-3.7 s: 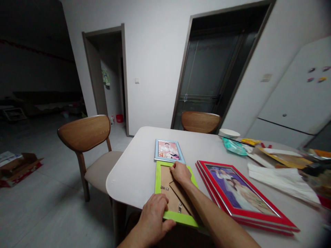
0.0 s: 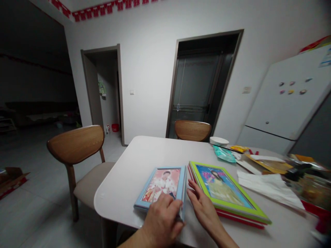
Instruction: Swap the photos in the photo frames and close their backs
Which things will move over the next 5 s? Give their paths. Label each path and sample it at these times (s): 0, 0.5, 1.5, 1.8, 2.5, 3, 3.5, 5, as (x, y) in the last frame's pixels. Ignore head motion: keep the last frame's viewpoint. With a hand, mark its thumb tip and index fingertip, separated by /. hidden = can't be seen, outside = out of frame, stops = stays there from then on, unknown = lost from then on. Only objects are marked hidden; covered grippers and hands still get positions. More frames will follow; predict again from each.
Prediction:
light blue photo frame: (163, 188) (167, 195) (165, 198) (166, 197) (166, 198) (166, 199) (163, 194) (162, 193)
brown backing board with stand: hidden (167, 194) (165, 196) (166, 194) (166, 197) (166, 198) (164, 193) (130, 192)
left hand: (179, 220)/(181, 204) (151, 203)/(150, 192) (160, 235)/(158, 221) (160, 233)/(160, 207) (160, 233)/(158, 207) (161, 231)/(159, 207) (157, 223)/(158, 213) (118, 193)/(119, 185)
right hand: (187, 189)/(186, 179) (171, 198)/(168, 188) (164, 208)/(160, 204) (155, 195)/(154, 195) (174, 189)/(170, 184) (179, 191)/(176, 189) (184, 194)/(182, 184) (181, 195)/(182, 184)

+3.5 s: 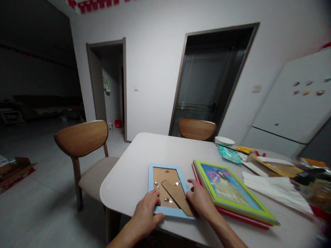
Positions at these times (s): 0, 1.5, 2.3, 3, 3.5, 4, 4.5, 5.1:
light blue photo frame: (169, 189) (169, 188) (175, 193) (169, 194) (172, 195) stops
brown backing board with stand: (169, 188) (135, 185) (130, 184) stops
pink portrait photo with cream paper backing: hidden (168, 187) (164, 175) (151, 187) (150, 177) (171, 184) (173, 190) (169, 190)
left hand: (162, 216)/(163, 207) (123, 186)/(124, 179) (168, 191)/(171, 175) (137, 197)/(137, 185) (151, 197)/(156, 180) (154, 188)/(152, 176) (163, 215)/(167, 203) (170, 220)/(169, 207)
right hand: (189, 190)/(186, 181) (185, 191)/(186, 181) (187, 190)/(189, 178) (182, 194)/(180, 185) (160, 177)/(164, 164) (181, 181)/(180, 173) (184, 184)/(184, 175) (177, 191)/(177, 183)

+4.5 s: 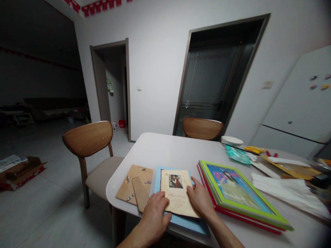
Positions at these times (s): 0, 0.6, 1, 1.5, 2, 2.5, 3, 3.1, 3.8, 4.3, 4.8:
light blue photo frame: (178, 198) (178, 198) (178, 198) (178, 198) (178, 198) (178, 198) (178, 198) (178, 198) (172, 197) (172, 195) (172, 194)
brown backing board with stand: (136, 185) (136, 185) (136, 185) (138, 187) (148, 186) (177, 195) (179, 198) (178, 198) (173, 194) stops
left hand: (169, 215)/(172, 204) (175, 220)/(174, 208) (178, 225)/(176, 210) (129, 213)/(130, 190) (147, 207)/(146, 187) (169, 211)/(171, 204) (167, 214)/(171, 203) (170, 219)/(171, 202) (172, 226)/(171, 213) (169, 222)/(169, 208) (170, 223)/(168, 208)
right hand: (190, 185)/(189, 176) (182, 192)/(183, 184) (182, 195)/(180, 184) (140, 206)/(142, 193) (162, 201)/(155, 191) (188, 210)/(181, 199) (189, 212)/(182, 203) (190, 214)/(183, 203) (183, 213)/(177, 207) (181, 209)/(175, 201) (186, 191)/(185, 193)

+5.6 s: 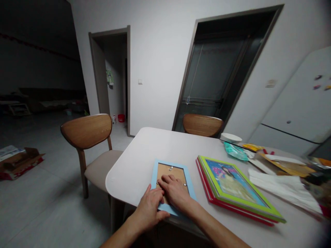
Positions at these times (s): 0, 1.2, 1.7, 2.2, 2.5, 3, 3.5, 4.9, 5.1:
green photo frame: (233, 184) (233, 184) (233, 184) (233, 184) (233, 184) (228, 197) (179, 164) (180, 154) (180, 154)
stack of red photo frames: (231, 209) (231, 209) (231, 209) (231, 209) (231, 209) (222, 203) (177, 170) (182, 169) (182, 169)
light blue photo frame: (173, 185) (171, 188) (173, 174) (219, 162) (249, 177) (227, 175) (180, 151) (186, 147) (186, 147)
brown backing board with stand: (172, 183) (171, 187) (172, 174) hidden hidden hidden hidden hidden hidden
pink portrait photo with cream paper backing: hidden hidden hidden (218, 161) (248, 175) (227, 174) (180, 151) hidden hidden
left hand: (168, 216)/(166, 203) (168, 218)/(168, 203) (173, 202)/(170, 196) (214, 182)/(202, 167) (229, 195)/(222, 188) (213, 199)/(209, 179) (164, 168)/(164, 156) (179, 131)/(191, 153) (179, 131)/(191, 153)
right hand: (163, 187)/(159, 183) (172, 166)/(173, 168) (192, 172)/(186, 171) (231, 167)/(226, 158) unknown

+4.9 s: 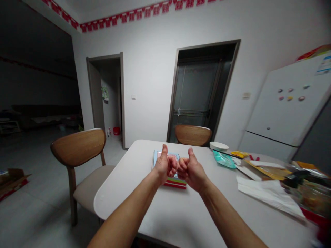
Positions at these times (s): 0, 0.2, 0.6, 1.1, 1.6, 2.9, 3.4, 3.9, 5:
light blue photo frame: (169, 160) (169, 160) (167, 164) (183, 186) (176, 224) (173, 224) (171, 223) stops
pink portrait photo with cream paper backing: hidden hidden (167, 163) (186, 186) hidden hidden hidden hidden hidden
left hand: (162, 146)/(173, 166) (162, 145)/(173, 166) (161, 173)/(164, 183) (178, 201)/(180, 192) outside (157, 225)/(153, 199) (157, 225)/(153, 198) (155, 226)/(153, 199) (157, 220)/(153, 198)
right hand: (189, 150)/(187, 169) (185, 147)/(185, 168) (171, 177)/(171, 173) (197, 179)/(195, 171) (194, 209)/(188, 200) (168, 193)/(169, 196) (167, 194)/(165, 193) (155, 214)/(156, 214) (177, 223)/(170, 210)

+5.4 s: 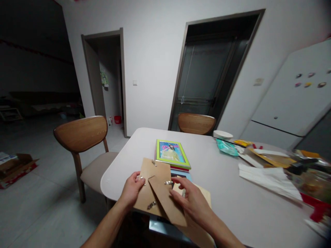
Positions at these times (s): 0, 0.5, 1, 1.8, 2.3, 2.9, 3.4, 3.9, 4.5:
light blue photo frame: (173, 214) (173, 214) (174, 201) (186, 199) (187, 202) (184, 207) stops
brown backing board with stand: (156, 187) (133, 187) (131, 186) stops
pink portrait photo with cream paper backing: (199, 200) (182, 205) (174, 199) (162, 183) (160, 197) (157, 171) (188, 196) (184, 199) (182, 201)
left hand: (146, 179)/(145, 174) (125, 178)/(122, 167) (179, 244)/(174, 204) (159, 195)/(157, 174) (144, 210)/(143, 191) (150, 185)/(154, 177) (167, 199)/(163, 186) outside/(182, 217) (142, 223)/(147, 194)
right hand: (175, 190)/(173, 180) (188, 203)/(186, 191) (184, 194)/(183, 182) (197, 185)/(198, 174) (201, 192)/(202, 186) (177, 191)/(174, 187) (201, 185)/(194, 177) (193, 183)/(186, 177) (179, 185)/(179, 177)

